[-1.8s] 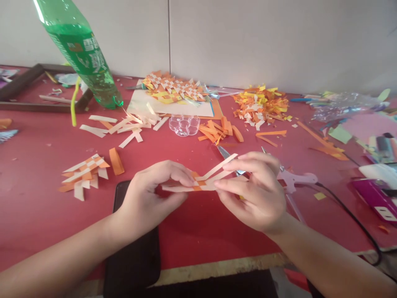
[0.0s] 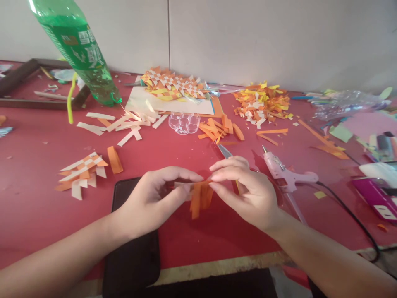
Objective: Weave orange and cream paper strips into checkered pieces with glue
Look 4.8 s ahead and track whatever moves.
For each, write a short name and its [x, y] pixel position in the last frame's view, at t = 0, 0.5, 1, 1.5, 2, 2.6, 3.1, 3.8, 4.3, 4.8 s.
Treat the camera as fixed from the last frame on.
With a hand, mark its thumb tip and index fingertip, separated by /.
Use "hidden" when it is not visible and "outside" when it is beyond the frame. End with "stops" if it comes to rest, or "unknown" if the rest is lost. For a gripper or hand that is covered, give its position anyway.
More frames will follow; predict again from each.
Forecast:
orange and cream woven paper piece with long loose strips: [201, 192] [201, 189] [204, 199] [199, 202] [199, 203] [200, 187] [201, 198] [198, 207] [201, 203] [200, 201]
left hand: [192, 187]/[200, 182] [190, 195]/[199, 184] [198, 200]/[201, 185] [198, 196]/[201, 192] [203, 201]/[201, 192] [183, 186]/[192, 190] [198, 190]/[194, 183] [202, 195]/[194, 176] [199, 184]/[197, 173] [199, 189]/[198, 185]
right hand: [215, 183]/[214, 183] [218, 190]/[218, 188] [216, 192]/[215, 183] [211, 194]/[209, 188] [212, 188]/[211, 194] [225, 206]/[229, 202] [220, 191]/[222, 194] [210, 200]/[208, 197] [208, 189]/[211, 184] [208, 186]/[210, 181]

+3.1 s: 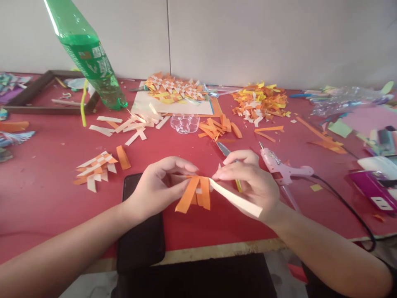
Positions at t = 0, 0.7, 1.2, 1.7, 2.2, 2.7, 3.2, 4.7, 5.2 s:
orange and cream woven paper piece with long loose strips: [200, 187] [198, 195] [201, 193] [200, 192] [200, 193] [202, 194] [200, 183] [188, 150] [192, 153]
pink hot glue gun: [278, 167] [278, 167] [278, 167] [278, 167] [278, 167] [278, 167] [278, 167] [312, 150] [244, 181]
left hand: [197, 180]/[194, 175] [201, 185]/[194, 170] [198, 175]/[197, 168] [199, 180]/[198, 178] [199, 181]/[194, 180] [200, 184]/[194, 184] [202, 169]/[204, 177] [178, 150]/[182, 149] [183, 152]/[187, 152]
right hand: [218, 182]/[217, 182] [208, 189]/[206, 187] [207, 181]/[210, 177] [207, 178]/[209, 174] [207, 181]/[208, 184] [209, 182]/[211, 187] [212, 177]/[210, 173] [300, 163]/[301, 149] [232, 176]/[225, 174]

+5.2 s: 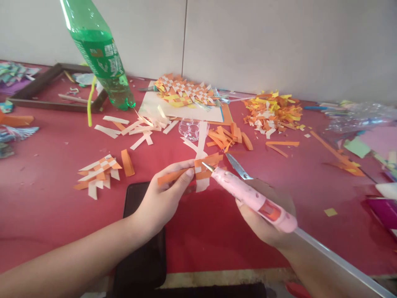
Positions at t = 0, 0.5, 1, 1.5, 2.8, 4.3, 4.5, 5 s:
orange and cream woven paper piece with long loose strips: [202, 166] [205, 172] [206, 172] [204, 171] [203, 168] [205, 172] [210, 181] [216, 193]
pink hot glue gun: [254, 200] [254, 199] [254, 199] [252, 201] [247, 204] [282, 182] [293, 190] [297, 192]
left hand: [194, 166]/[196, 164] [198, 174]/[201, 169] [200, 174]/[202, 171] [199, 172]/[202, 169] [194, 169]/[197, 164] [193, 168]/[195, 168] [198, 174]/[201, 173] [207, 185]/[209, 185]
right hand: [242, 195]/[235, 191] [246, 198]/[245, 201] [248, 197]/[247, 200] [248, 198]/[248, 203] [246, 200]/[252, 211] [304, 187]/[285, 176] [316, 188]/[291, 179] [226, 174]/[220, 172]

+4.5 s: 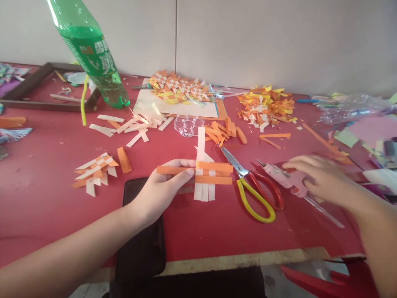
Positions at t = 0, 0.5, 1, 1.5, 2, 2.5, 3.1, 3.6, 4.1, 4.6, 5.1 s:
orange and cream woven paper piece with long loose strips: [205, 173] [211, 184] [210, 190] [207, 191] [207, 191] [211, 188] [213, 182] [210, 190] [210, 196] [212, 186] [204, 171]
left hand: [193, 167]/[196, 167] [202, 177]/[205, 177] [204, 182]/[211, 182] [204, 180]/[210, 182] [209, 189]/[211, 184] [211, 188]/[203, 175] [204, 178]/[203, 180] [207, 189]/[206, 190] [211, 193]/[210, 195] [205, 180]/[211, 180] [195, 168]/[198, 166]
right hand: [307, 177]/[285, 170] [220, 166]/[214, 164] [220, 181]/[216, 183] [215, 186]/[208, 187] [219, 191]/[213, 188] [219, 180]/[221, 183] [221, 178]/[219, 179] [216, 185]/[217, 190] [213, 188]/[217, 195] [218, 176]/[219, 182] [299, 161]/[295, 149]

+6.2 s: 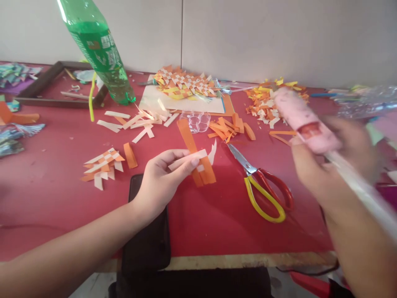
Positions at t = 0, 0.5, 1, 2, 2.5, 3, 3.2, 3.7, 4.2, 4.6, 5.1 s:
orange and cream woven paper piece with long loose strips: [199, 164] [201, 165] [202, 160] [203, 162] [200, 160] [221, 196] [222, 202] [219, 199] stops
pink hot glue gun: [305, 123] [279, 155] [254, 186] [251, 183] [232, 178] [221, 172] stops
left hand: [198, 160]/[191, 159] [197, 158]/[193, 162] [196, 158]/[194, 156] [198, 161]/[197, 162] [189, 152]/[188, 153] [220, 188]/[226, 192] [219, 189]/[226, 191] [220, 184]/[225, 186] [220, 187]/[219, 187] [224, 197]/[222, 194] [222, 187]/[222, 190]

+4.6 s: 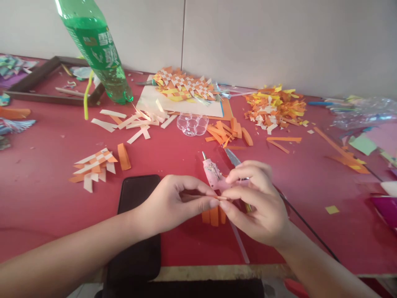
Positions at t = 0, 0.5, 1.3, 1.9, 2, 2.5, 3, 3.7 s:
orange and cream woven paper piece with long loose strips: [215, 206] [214, 207] [212, 191] [213, 195] [214, 200] stops
left hand: [219, 205]/[218, 201] [217, 194]/[217, 197] [213, 189]/[209, 173] [210, 194]/[216, 186] [213, 201]/[220, 189] [217, 203]/[219, 189] [216, 204]/[215, 189] [216, 206]/[215, 198]
right hand: [223, 197]/[224, 201] [227, 195]/[230, 203] [219, 195]/[232, 200] [225, 200]/[227, 205] [227, 201]/[227, 206] [237, 202]/[228, 202] [226, 194]/[228, 192] [224, 197]/[230, 204]

